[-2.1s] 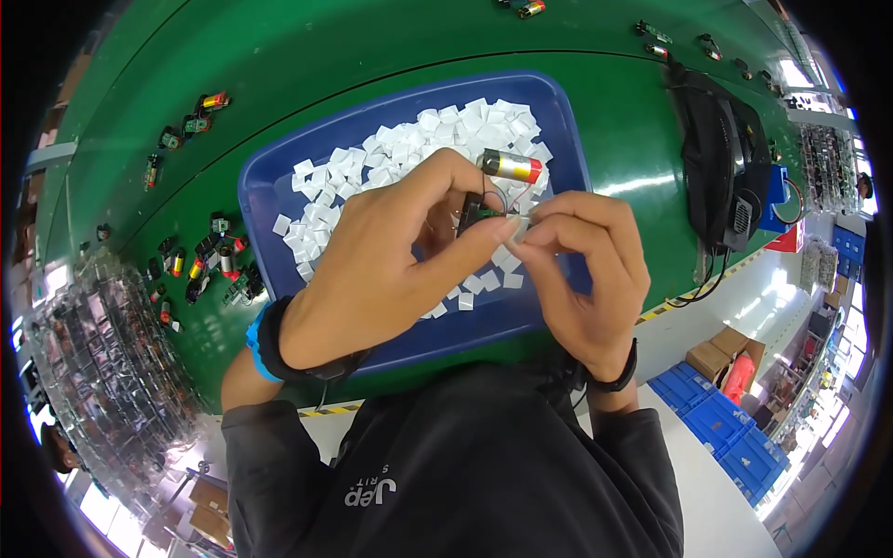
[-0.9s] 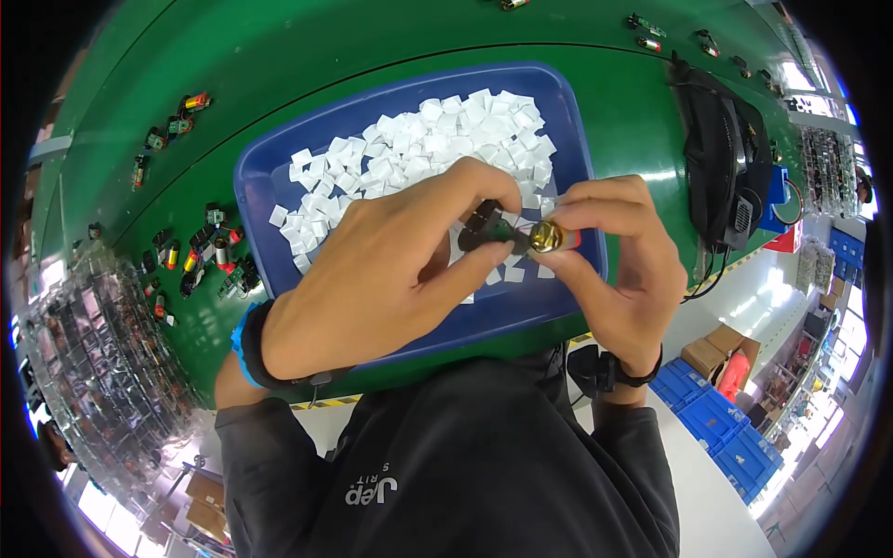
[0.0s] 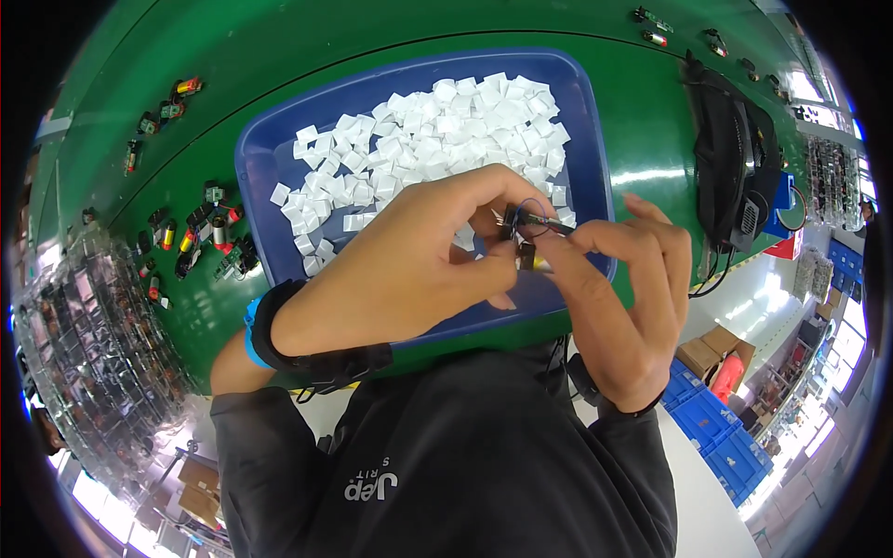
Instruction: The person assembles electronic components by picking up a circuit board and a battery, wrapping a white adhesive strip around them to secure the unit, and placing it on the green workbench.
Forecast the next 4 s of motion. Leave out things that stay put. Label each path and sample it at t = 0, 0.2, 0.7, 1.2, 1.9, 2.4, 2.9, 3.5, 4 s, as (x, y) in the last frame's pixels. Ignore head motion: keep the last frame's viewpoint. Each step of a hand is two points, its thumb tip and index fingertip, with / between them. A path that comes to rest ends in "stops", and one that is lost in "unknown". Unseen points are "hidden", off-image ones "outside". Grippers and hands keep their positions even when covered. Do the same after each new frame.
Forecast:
battery and circuit board assembly: (532, 237) (540, 235) (553, 213) (509, 224) (529, 215) (459, 99) (357, 70) (221, 60) (221, 60)
battery and circuit board assembly: outside outside outside outside outside outside outside (511, 197) (508, 195)
left hand: (504, 256)/(540, 219) (512, 264)/(540, 217) (535, 255)/(552, 198) (493, 259)/(507, 183) (499, 243)/(517, 184) (467, 128)/(453, 98) outside (458, 198)/(507, 144) (459, 235)/(501, 222)
right hand: (560, 274)/(555, 241) (572, 265)/(571, 223) (584, 242)/(596, 209) (506, 262)/(563, 215) (545, 223)/(554, 178) (559, 241)/(564, 177) (541, 256)/(542, 231) (522, 196)/(534, 174) (512, 227)/(530, 212)

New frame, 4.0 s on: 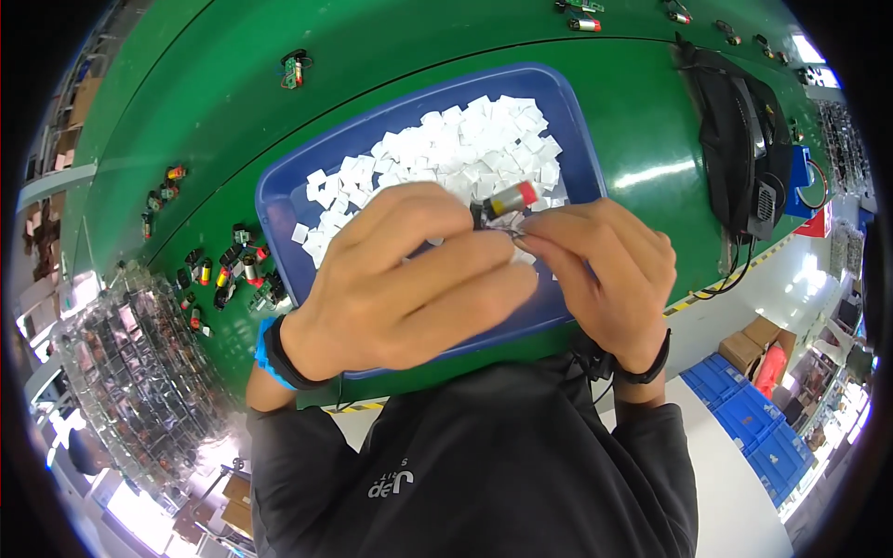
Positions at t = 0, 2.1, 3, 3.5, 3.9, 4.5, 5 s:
battery and circuit board assembly: (504, 212) (513, 264) (507, 259) (510, 255) (519, 269) (516, 258) (484, 239)
left hand: (477, 251)/(509, 236) (498, 273)/(527, 236) (506, 273)/(512, 218) (499, 261)/(507, 199) (497, 268)/(514, 210) (494, 265)/(513, 216) (486, 253)/(491, 184)
right hand: (526, 239)/(538, 224) (550, 287)/(545, 265) (543, 281)/(559, 244) (523, 293)/(568, 238) (525, 295)/(575, 240) (526, 280)/(566, 197) (514, 298)/(528, 227)

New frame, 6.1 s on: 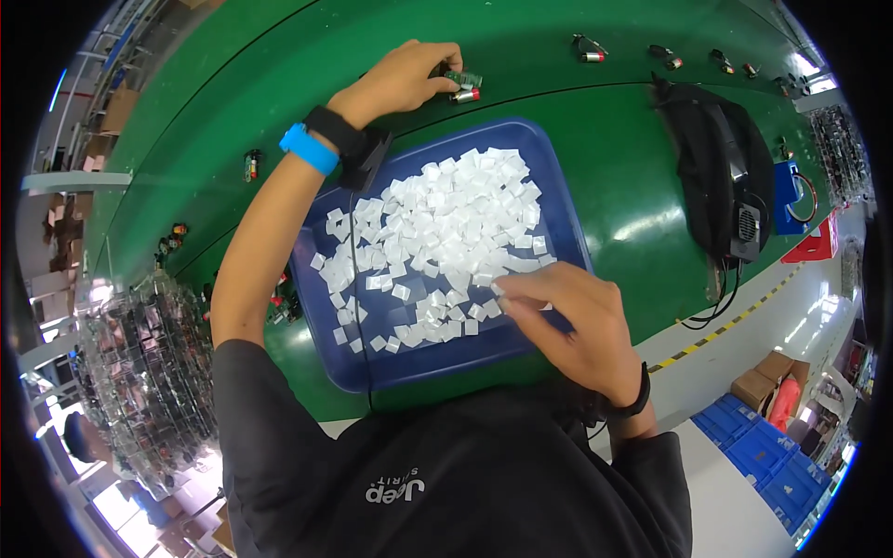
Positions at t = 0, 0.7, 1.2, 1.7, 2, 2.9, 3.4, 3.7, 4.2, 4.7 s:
battery and circuit board assembly: (462, 85) (493, 251) (508, 239) (498, 233) (495, 245) (492, 233) (494, 232) (492, 233) (503, 254) (496, 272)
white adhesive pad: (498, 289) hidden hidden (514, 256) (510, 253) (499, 247) (501, 255) (498, 257) hidden hidden
left hand: (454, 84)/(453, 64) (473, 266)/(490, 214) (467, 261)/(472, 226) (477, 274)/(489, 243) (477, 287)/(488, 252) (473, 260)/(469, 249) (467, 245)/(459, 241) (459, 240)/(458, 236) (465, 260)/(471, 250) (470, 236)/(503, 231)
right hand: (517, 306)/(507, 280) (519, 247)/(524, 226) (528, 258)/(532, 245) (526, 268)/(529, 245) (522, 259)/(526, 241) (514, 258)/(521, 239) (525, 262)/(530, 252) (552, 231)/(552, 212) (513, 272)/(516, 242) (517, 295)/(522, 280)

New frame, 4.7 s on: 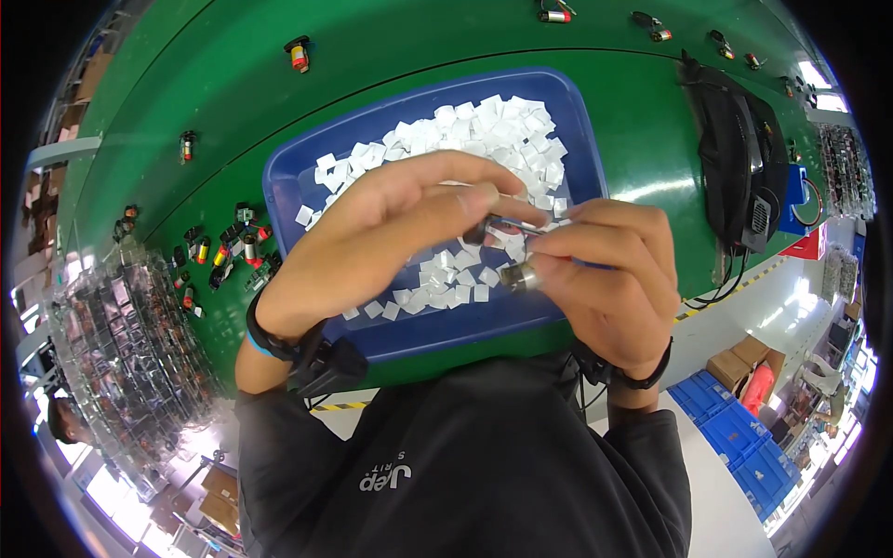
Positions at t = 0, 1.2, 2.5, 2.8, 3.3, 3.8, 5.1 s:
battery and circuit board assembly: (511, 251) (481, 231) (545, 217) (554, 219) (529, 212) (519, 224) hidden
battery and circuit board assembly: (555, 11) (555, 11) hidden hidden hidden hidden (560, 62)
left hand: (481, 203)/(519, 198) (478, 262)/(510, 216) (489, 236)/(496, 185) (475, 225)/(509, 184) (487, 227)/(502, 178) (497, 246)/(507, 210) (504, 69)/(513, 30)
right hand: (527, 273)/(541, 263) (546, 266)/(531, 230) (537, 245)/(565, 196) (548, 234)/(574, 184) (532, 232)/(547, 155) (512, 252)/(531, 210) (572, 211)/(588, 179)

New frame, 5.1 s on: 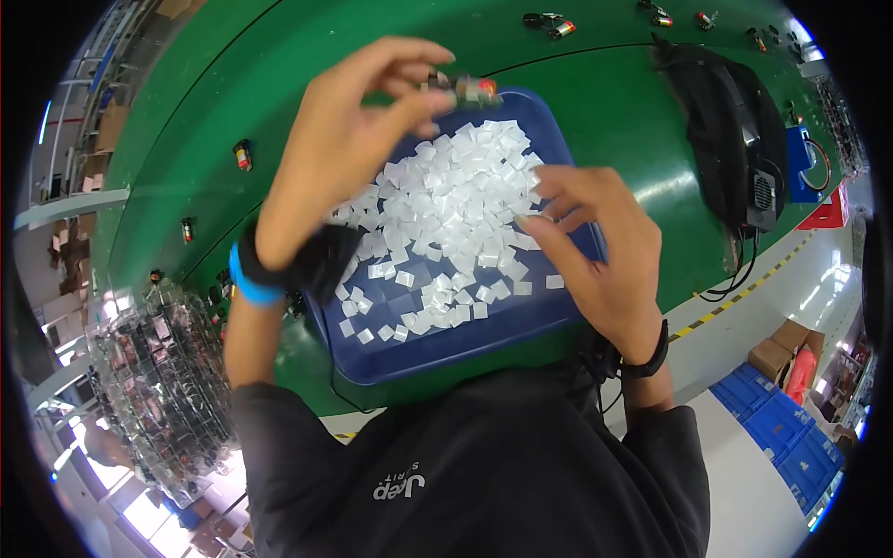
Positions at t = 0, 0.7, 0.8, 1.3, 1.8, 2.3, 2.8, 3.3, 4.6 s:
battery and circuit board assembly: (467, 89) (463, 223) (457, 220) (442, 220) (441, 204) (444, 235) (423, 277) (442, 259) (446, 222)
white adhesive pad: hidden hidden hidden (479, 240) (476, 221) hidden hidden hidden hidden
left hand: (443, 103)/(448, 61) (436, 254)/(448, 230) (435, 254)/(444, 239) (447, 276)/(465, 237) (447, 266)/(449, 221) (443, 266)/(441, 235) (424, 238)/(451, 243) (449, 264)/(478, 235) (453, 250)/(450, 190)
right hand: (530, 225)/(535, 192) (503, 255)/(486, 243) (508, 253)/(487, 236) (498, 256)/(492, 253) (534, 205)/(532, 189) (482, 256)/(480, 209) (479, 280)/(469, 271) (492, 272)/(489, 263) (484, 241)/(496, 216)

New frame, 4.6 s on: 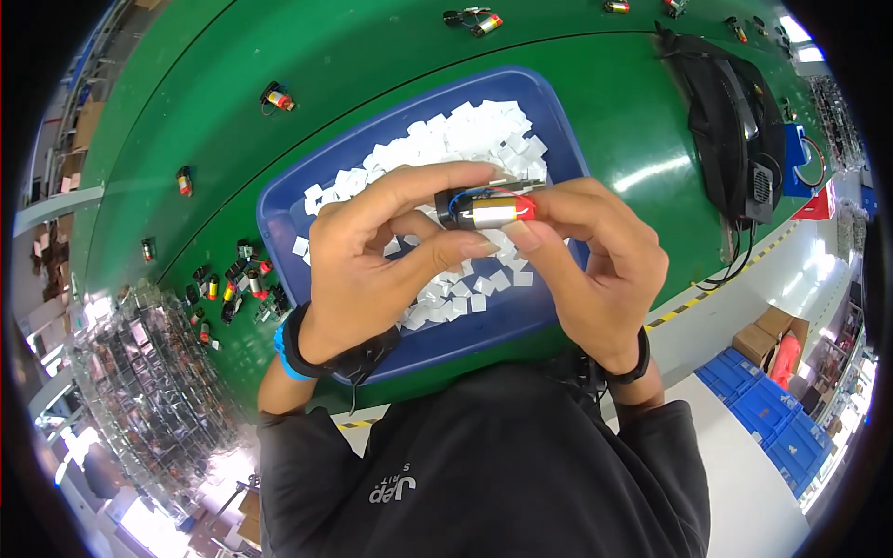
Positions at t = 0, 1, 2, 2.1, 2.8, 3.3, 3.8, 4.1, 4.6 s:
battery and circuit board assembly: (488, 206) (372, 43) (348, 51) stops
battery and circuit board assembly: (476, 21) (476, 21) (495, 176) (492, 175) (482, 199) (465, 217) (469, 237) (477, 241) (459, 228)
white adhesive pad: hidden (520, 217) (526, 201) (527, 197) (524, 236) (518, 229) (525, 243) (515, 237) (491, 246)
left hand: (478, 239)/(476, 172) (389, 54)/(374, 40) (473, 196)/(491, 184) (473, 196)/(491, 184) (472, 209)/(498, 198) (449, 217)/(476, 200) (468, 243)/(488, 224) (473, 260)/(483, 226) (446, 227)/(462, 200)
right hand: (511, 229)/(526, 202) (542, 225)/(540, 214) (529, 222)/(533, 181) (529, 221)/(536, 178) (536, 247)/(539, 212) (507, 296)/(499, 284) (529, 264)/(538, 243) (536, 252)/(541, 222) (567, 220)/(562, 195)

